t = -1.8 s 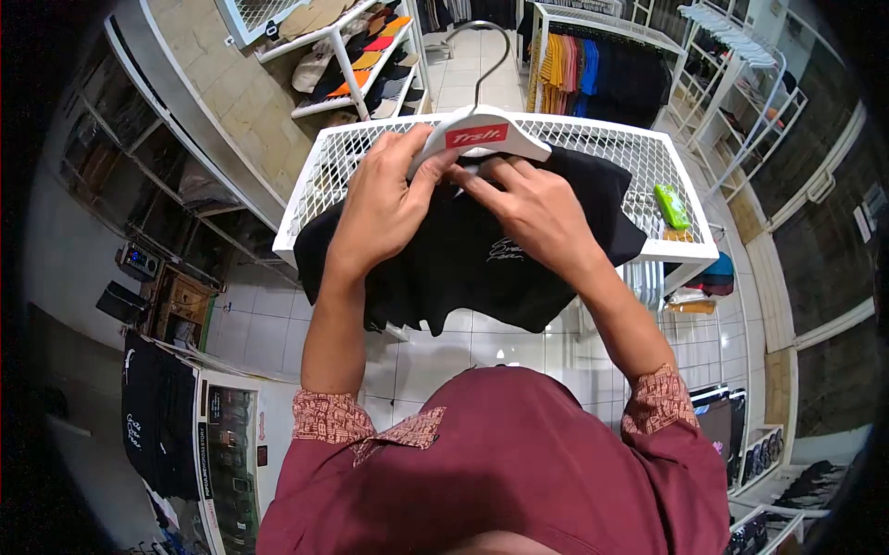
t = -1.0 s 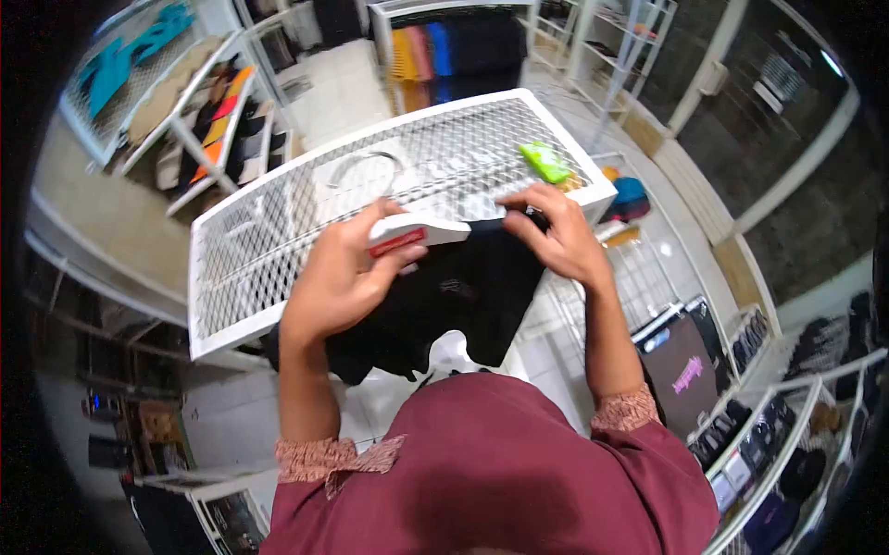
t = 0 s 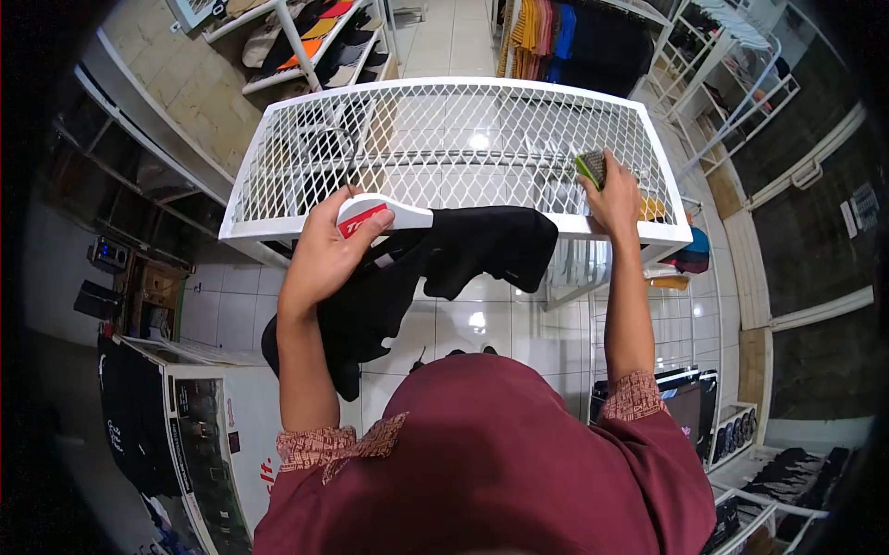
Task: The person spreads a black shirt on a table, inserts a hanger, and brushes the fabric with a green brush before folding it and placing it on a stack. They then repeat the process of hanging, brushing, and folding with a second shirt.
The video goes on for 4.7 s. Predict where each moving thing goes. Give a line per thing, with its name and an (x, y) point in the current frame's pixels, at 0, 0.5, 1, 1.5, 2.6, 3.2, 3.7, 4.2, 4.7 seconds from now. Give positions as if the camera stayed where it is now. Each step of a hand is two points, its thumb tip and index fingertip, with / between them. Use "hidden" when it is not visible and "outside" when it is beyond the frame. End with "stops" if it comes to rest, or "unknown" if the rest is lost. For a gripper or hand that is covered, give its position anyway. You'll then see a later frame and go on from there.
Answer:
black T-shirt: (410, 271) (361, 295) (274, 381) (284, 431) (279, 409) (275, 421) (269, 438) (271, 428) (268, 412)
white hanger with red label: (367, 216) (299, 247) (200, 348) (211, 446) (207, 415) (208, 412) (221, 422) (247, 425) (256, 419)
green brush: (592, 169) (500, 185) (305, 271) (292, 242) (290, 267) (255, 336) (237, 338) (238, 349) (251, 338)
left hand: (392, 212)/(378, 207) (318, 240)/(314, 240) (199, 333)/(209, 343) (201, 435)/(215, 432) (198, 408)/(211, 413) (199, 403)/(212, 408) (231, 412)/(215, 396) (247, 437)/(231, 397) (255, 428)/(244, 394)
right hand: (583, 173)/(605, 149) (488, 195)/(487, 171) (292, 298)/(291, 249) (278, 261)/(281, 205) (278, 290)/(274, 233) (267, 365)/(232, 322) (247, 363)/(210, 319) (248, 374)/(213, 340) (259, 357)/(229, 323)

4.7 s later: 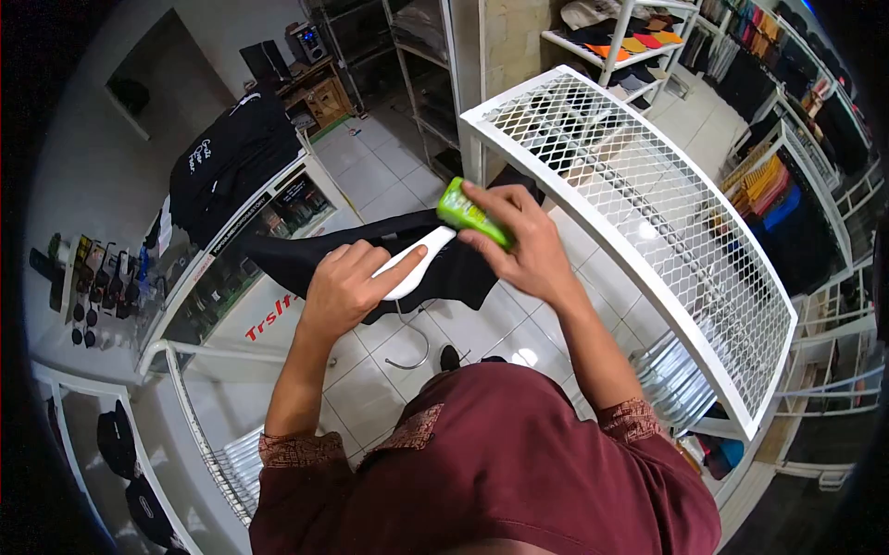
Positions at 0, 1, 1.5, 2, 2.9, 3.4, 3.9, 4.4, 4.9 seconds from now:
black T-shirt: (424, 277) (442, 286) (433, 307) (411, 302) (414, 270) (418, 282) (423, 284) (420, 286) (418, 290)
white hanger with red label: (404, 272) (402, 274) (396, 213) (363, 203) (331, 226) (339, 228) (350, 232) (358, 249) (381, 267)
green brush: (474, 214) (533, 202) (474, 252) (434, 223) (544, 184) (549, 191) (540, 195) (522, 194) (490, 195)
left hand: (389, 276)/(423, 246) (382, 286)/(421, 250) (409, 232)/(388, 183) (362, 206)/(368, 204) (318, 212)/(339, 220) (329, 217)/(349, 229) (340, 222)/(357, 234) (376, 256)/(371, 244) (373, 280)/(390, 241)
right hand: (472, 234)/(476, 186) (526, 217)/(544, 183) (460, 302)/(453, 246) (422, 241)/(440, 190) (522, 186)/(567, 164) (524, 191)/(571, 166) (519, 201)/(564, 169) (509, 208)/(548, 162) (495, 216)/(507, 169)

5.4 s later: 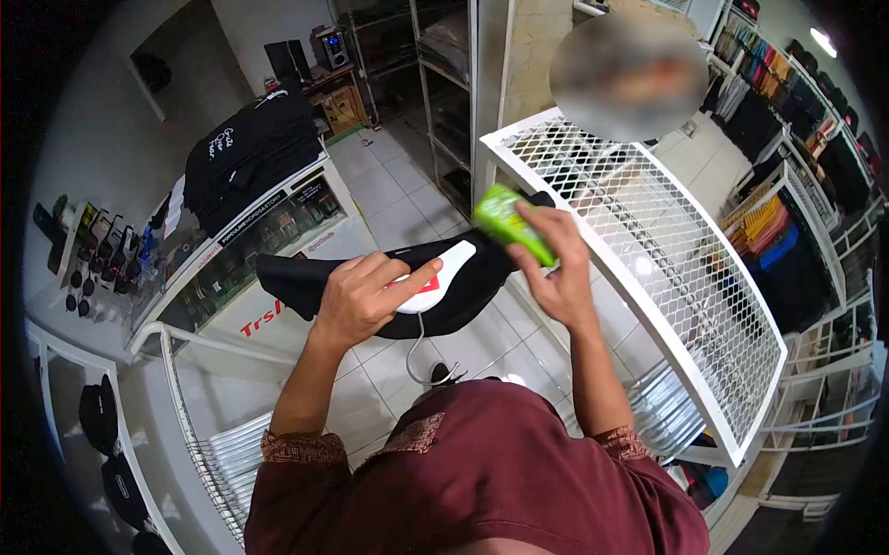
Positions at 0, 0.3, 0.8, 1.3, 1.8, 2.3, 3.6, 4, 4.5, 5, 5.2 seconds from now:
black T-shirt: (424, 305) (443, 293) (455, 304) (506, 329) (598, 384) (545, 368) (516, 273) (520, 248) (503, 264) stops
white hanger with red label: (424, 284) (424, 293) (450, 295) (569, 323) (667, 379) (593, 336) (534, 224) hidden hidden hidden hidden
green brush: (514, 225) (595, 206) (614, 222) (707, 338) (748, 413) stops
left hand: (405, 293)/(436, 263) (405, 300)/(431, 272) (429, 299)/(467, 274) (559, 326)/(592, 316) (670, 394)/(669, 382) (602, 347)/(597, 338) (504, 249)/(507, 249) (502, 243)/(506, 239) (478, 238)/(480, 234) (290, 156)/(288, 146) (227, 166)/(225, 155)
right hand: (513, 249)/(520, 209) (594, 210)/(606, 194) (613, 226)/(623, 209) (702, 345)/(720, 333) (740, 415)/(756, 417) (632, 362)/(637, 354) (500, 259)/(508, 260) (509, 236)/(519, 234) (504, 225)/(531, 220) (339, 155)/(341, 144) (282, 133)/(278, 122)

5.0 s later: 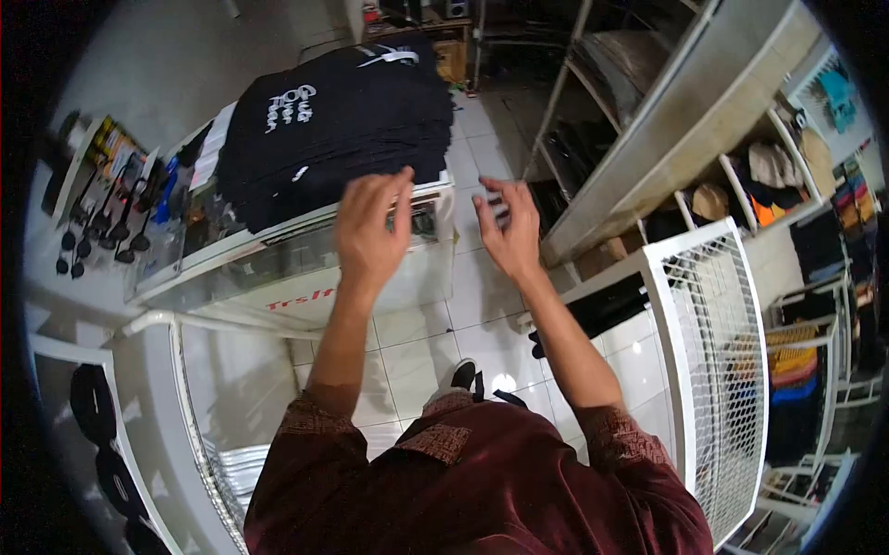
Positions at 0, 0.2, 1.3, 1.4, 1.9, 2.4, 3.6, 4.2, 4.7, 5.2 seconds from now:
black T-shirt with tag: (338, 105) (338, 105) (320, 84) (313, 98) (337, 138) (361, 162) (705, 400) (724, 461) stops
left hand: (410, 192)/(410, 171) (294, 164)/(294, 144) (214, 154)/(220, 125) (196, 186)/(199, 150) (234, 168)/(189, 175) (259, 199)/(261, 187) (749, 347)/(750, 340) (704, 502)/(730, 484) (697, 500)/(709, 495) (703, 483)/(713, 482)
right hand: (479, 202)/(484, 185) (403, 143)/(402, 122) (421, 70)/(398, 55) (438, 85)/(409, 66) (421, 102)/(473, 82) (448, 163)/(482, 140) (679, 469)/(693, 457) (701, 507)/(703, 499) (693, 507)/(705, 500) (713, 500)/(714, 495)

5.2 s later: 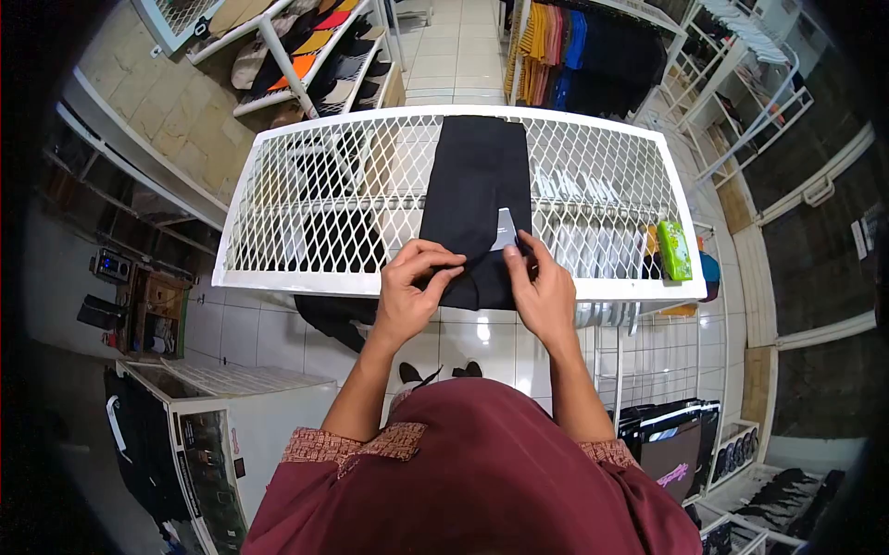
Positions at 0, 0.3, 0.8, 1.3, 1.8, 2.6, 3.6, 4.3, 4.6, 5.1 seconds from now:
black T-shirt with tag: (476, 208) (447, 209) (422, 208) (430, 208) (425, 193) (418, 211) (427, 230) (442, 153) (421, 180) (429, 155)
left hand: (456, 275)/(461, 259) (366, 259)/(355, 255) (354, 262)/(339, 245) (358, 274)/(338, 231) (339, 129)/(339, 110) (358, 235)/(335, 197) (361, 197)/(358, 199) (365, 88)/(351, 82) (355, 243)/(336, 190) (363, 168)/(342, 143)
right hand: (513, 253)/(522, 238) (491, 246)/(515, 224) (499, 237)/(533, 228) (458, 138)/(464, 123) (529, 159)/(539, 147) (529, 194)/(542, 196) (498, 192)/(515, 196) (503, 96)/(514, 101) (499, 214)/(525, 196) (499, 161)/(541, 146)

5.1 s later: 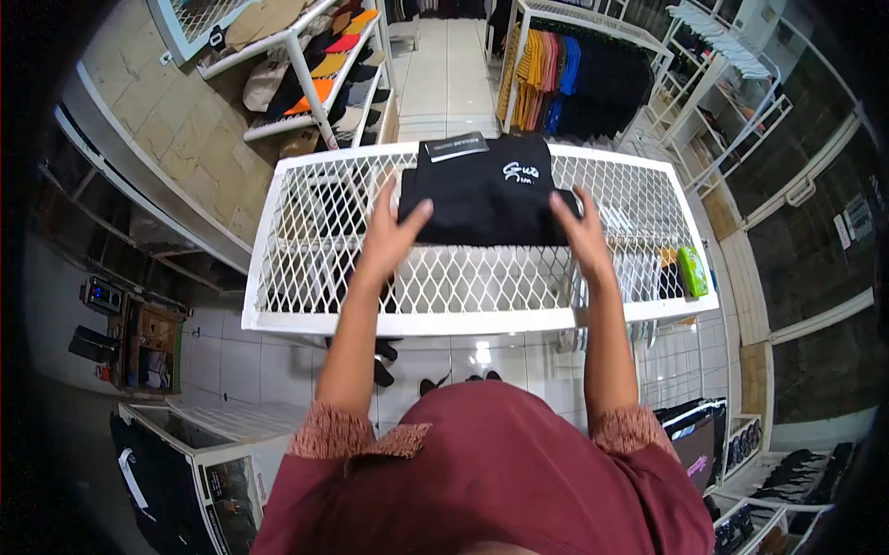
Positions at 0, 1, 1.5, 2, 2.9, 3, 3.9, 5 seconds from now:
black T-shirt with tag: (486, 194) (490, 275) (503, 281) (503, 265) (472, 235) (473, 234) (512, 231) (524, 246)
left hand: (423, 206)/(393, 178) (418, 315)/(409, 320) (517, 263)/(490, 258) (547, 176)/(535, 163) (461, 145)/(459, 150) (463, 146)/(458, 151) (454, 163)/(447, 153) (381, 305)/(381, 316)
right hand: (552, 201)/(582, 185) (563, 299)/(570, 300) (546, 337)/(574, 321) (542, 335)/(564, 334) (529, 188)/(541, 189) (526, 188)/(537, 192) (625, 133)/(633, 128) (633, 254)/(626, 254)

